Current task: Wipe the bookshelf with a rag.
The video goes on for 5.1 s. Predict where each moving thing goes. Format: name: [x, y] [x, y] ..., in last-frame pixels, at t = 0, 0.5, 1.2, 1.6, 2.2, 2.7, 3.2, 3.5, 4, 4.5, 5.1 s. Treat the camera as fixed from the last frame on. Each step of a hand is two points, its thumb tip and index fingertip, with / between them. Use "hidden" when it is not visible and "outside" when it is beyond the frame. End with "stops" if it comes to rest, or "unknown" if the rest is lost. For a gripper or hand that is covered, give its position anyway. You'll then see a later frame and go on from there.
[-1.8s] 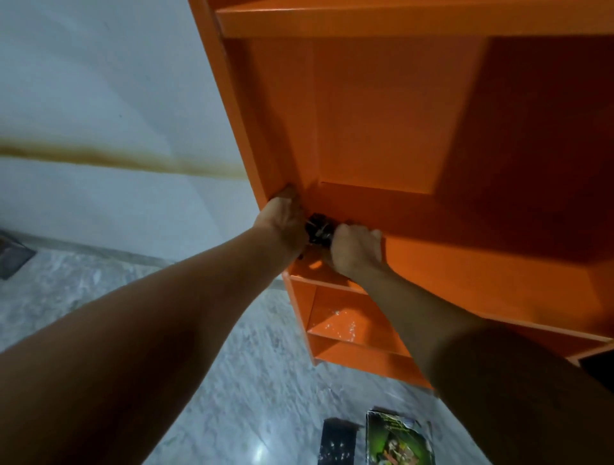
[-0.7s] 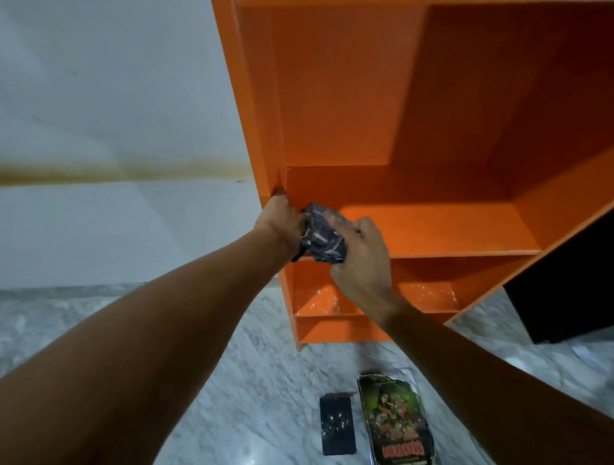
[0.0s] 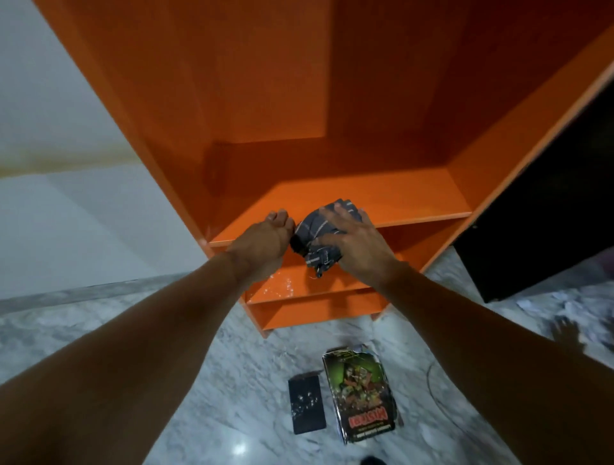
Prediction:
dark plaid rag: [322, 235] [438, 220] [437, 282] [451, 232] [424, 257] [383, 252] [378, 244] [368, 251] [388, 282] [376, 289] [353, 296]
left hand: [271, 242]/[288, 227] [397, 216]/[400, 208] [400, 215]/[408, 192] [429, 244]/[430, 201] [408, 252]/[413, 246] [373, 260]/[377, 250] [358, 256]/[357, 246] [355, 266]/[342, 252] [352, 266]/[342, 256] [348, 264]/[339, 258] [338, 279]/[329, 266]
right hand: [344, 247]/[312, 236] [466, 233]/[435, 222] [464, 292]/[442, 273] [462, 238]/[466, 231] [413, 273]/[413, 254] [385, 264]/[388, 258] [394, 248]/[390, 244] [381, 250]/[383, 260] [402, 281]/[390, 273] [392, 288]/[380, 283] [366, 304]/[355, 292]

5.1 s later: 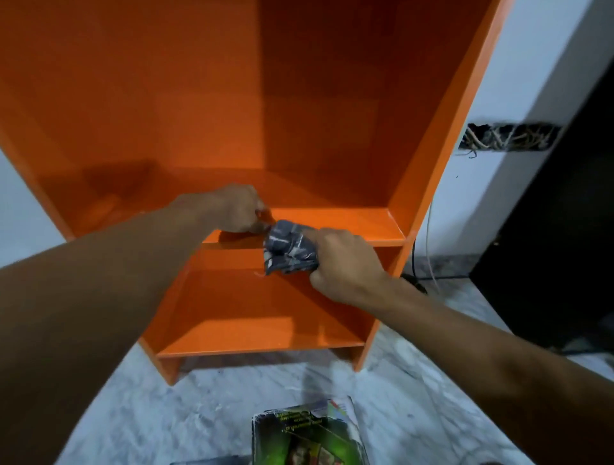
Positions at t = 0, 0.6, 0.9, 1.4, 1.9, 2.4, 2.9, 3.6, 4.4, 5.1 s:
dark plaid rag: [290, 247] [338, 226] [314, 209] [306, 184] [273, 165] [177, 227] [132, 209] [96, 247] [125, 251] [289, 247]
left hand: [271, 226]/[262, 214] [265, 228]/[256, 208] [265, 222]/[255, 207] [243, 227]/[243, 215] [223, 231]/[212, 225] [141, 215]/[143, 210] [62, 211]/[78, 177] [64, 212]/[71, 180] [92, 227]/[90, 212] [246, 241]/[229, 235]
right hand: [316, 265]/[295, 242] [361, 233]/[348, 210] [332, 222]/[330, 192] [326, 201]/[323, 181] [288, 190]/[284, 180] [183, 242]/[198, 246] [158, 229]/[157, 228] [135, 247]/[121, 248] [139, 267]/[110, 252] [303, 273]/[274, 249]

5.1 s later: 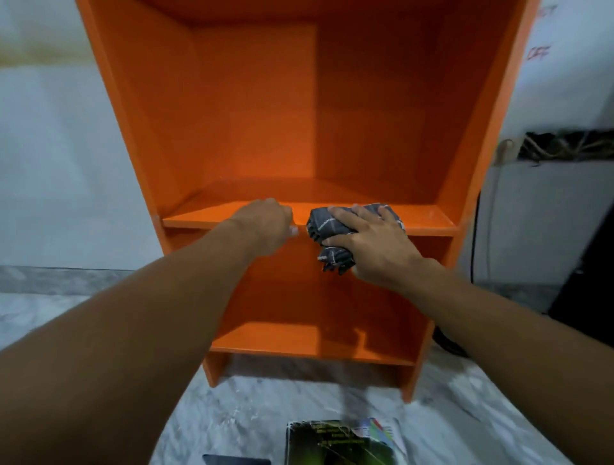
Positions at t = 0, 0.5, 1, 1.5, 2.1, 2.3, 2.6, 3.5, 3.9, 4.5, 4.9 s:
dark plaid rag: [334, 232] [387, 238] [409, 269] [381, 276] [345, 316] [365, 306] [358, 326] [293, 330] [251, 348] [220, 370] [224, 319]
left hand: [294, 226]/[279, 223] [356, 226]/[345, 227] [362, 239]/[351, 231] [328, 269]/[345, 274] [319, 324]/[323, 307] [334, 333]/[324, 322] [325, 344]/[320, 326] [254, 347]/[259, 339] [238, 345]/[247, 332] [190, 330]/[198, 316] [191, 328]/[194, 315]
right hand: [347, 259]/[320, 234] [418, 261]/[374, 238] [433, 285]/[406, 260] [385, 284]/[379, 261] [354, 320]/[353, 317] [380, 315]/[379, 296] [373, 340]/[372, 322] [302, 339]/[295, 321] [265, 359]/[255, 339] [235, 372]/[219, 356] [239, 325]/[237, 321]

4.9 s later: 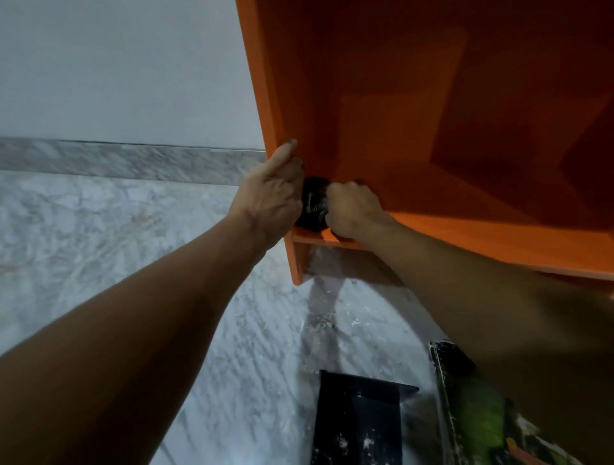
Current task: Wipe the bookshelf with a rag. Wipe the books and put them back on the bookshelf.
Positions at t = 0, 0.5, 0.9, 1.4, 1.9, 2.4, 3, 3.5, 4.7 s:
dark plaid rag: [315, 203] [332, 249] [369, 253] [550, 282] [606, 281] [567, 254] outside outside outside
Misteri magazine: [489, 422] [489, 422] [489, 422] [489, 422] [489, 422] [489, 422] [489, 422] [489, 422] outside
left hand: [276, 210]/[276, 193] [286, 228]/[291, 206] [317, 261]/[315, 224] [418, 257]/[425, 216] [477, 260]/[512, 225] [475, 256]/[508, 231] outside outside [490, 373]/[474, 381]
right hand: [338, 212]/[333, 207] [353, 265]/[327, 247] [375, 269]/[359, 254] [601, 320]/[569, 299] outside [611, 277]/[575, 246] outside outside outside

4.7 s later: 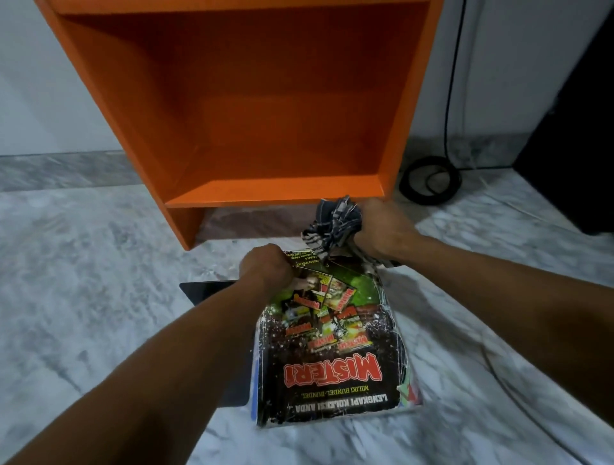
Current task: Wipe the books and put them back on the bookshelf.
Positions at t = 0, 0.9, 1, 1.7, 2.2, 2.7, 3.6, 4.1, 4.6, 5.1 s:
dark plaid rag: [334, 228] [305, 126] [297, 208] [266, 329] [316, 324] [327, 258] [261, 50] [280, 155] [335, 140] [435, 140]
Misteri magazine: [329, 336] [329, 192] [329, 146] [272, 178] [275, 186] [270, 186] [295, 182] [268, 172] [288, 179] [301, 165]
left hand: [292, 263]/[281, 268] [273, 83]/[299, 106] [269, 22]/[295, 65] [205, 63]/[245, 70] [203, 64]/[239, 60] [201, 59]/[240, 60] [226, 39]/[281, 62] [191, 29]/[235, 31] outside/[260, 36] [243, 106]/[255, 95]
right hand: [362, 232]/[360, 231] [349, 160]/[304, 92] [342, 240]/[287, 191] [278, 327]/[254, 312] [350, 328]/[310, 298] [339, 266]/[323, 255] [307, 115]/[271, 17] [317, 191]/[287, 122] [307, 190]/[305, 168] [394, 122]/[374, 162]

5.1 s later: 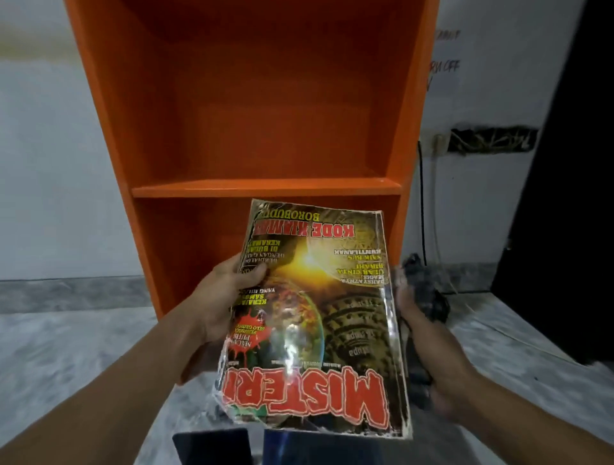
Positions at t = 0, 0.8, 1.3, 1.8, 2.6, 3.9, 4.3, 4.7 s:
dark plaid rag: [424, 307] [385, 220] [356, 303] [321, 425] [275, 244] outside stops
Misteri magazine: [315, 316] [303, 298] [295, 288] [297, 286] [301, 280] [291, 256] [276, 258] [242, 241]
left hand: [270, 269]/[277, 257] [256, 254]/[263, 247] [249, 249]/[257, 243] [253, 245]/[266, 246] [241, 237]/[264, 242] [221, 240]/[236, 248] [214, 282]/[133, 251] [209, 252]/[211, 255]
right hand: [390, 289]/[374, 311] [401, 244]/[390, 195] [369, 308]/[348, 270] [337, 404]/[288, 398] [308, 242]/[282, 204] [319, 323]/[320, 323] [331, 223]/[316, 213] [253, 158]/[273, 108]

